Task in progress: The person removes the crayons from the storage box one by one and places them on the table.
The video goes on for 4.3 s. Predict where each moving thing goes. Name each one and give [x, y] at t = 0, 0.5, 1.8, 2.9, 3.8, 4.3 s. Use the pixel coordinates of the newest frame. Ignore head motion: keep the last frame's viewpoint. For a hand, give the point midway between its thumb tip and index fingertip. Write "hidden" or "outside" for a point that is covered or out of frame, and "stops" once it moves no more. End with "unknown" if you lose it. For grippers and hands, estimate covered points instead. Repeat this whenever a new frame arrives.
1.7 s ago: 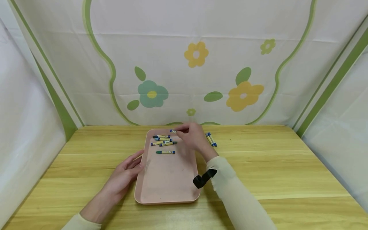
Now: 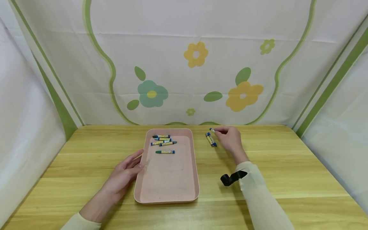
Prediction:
right hand: [215, 131] [214, 134] [214, 136] [215, 131] [207, 129] [195, 128]

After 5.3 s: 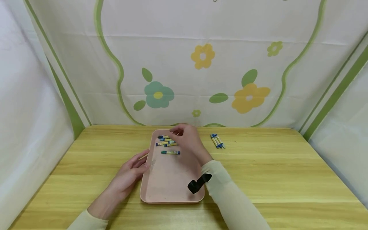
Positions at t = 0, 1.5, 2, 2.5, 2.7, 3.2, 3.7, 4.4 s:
green crayon with yellow wrapper: [171, 153] [169, 152] [169, 152] [169, 152] [169, 150] [170, 144] [173, 141] [187, 137]
right hand: [168, 134] [167, 153] [167, 154] [166, 153] [166, 153] [169, 145] [172, 143] [186, 138]

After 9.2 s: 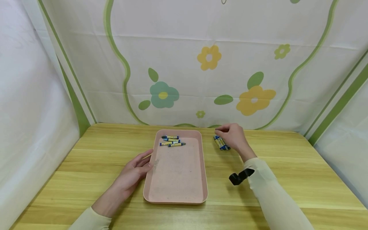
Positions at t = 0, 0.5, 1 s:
right hand: [216, 131] [207, 128] [194, 124]

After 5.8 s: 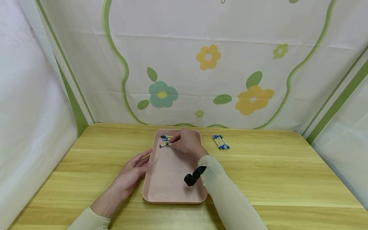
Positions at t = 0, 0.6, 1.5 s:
dark gray crayon with yellow wrapper: [173, 143] [176, 138] [191, 134]
right hand: [169, 145] [173, 139] [188, 136]

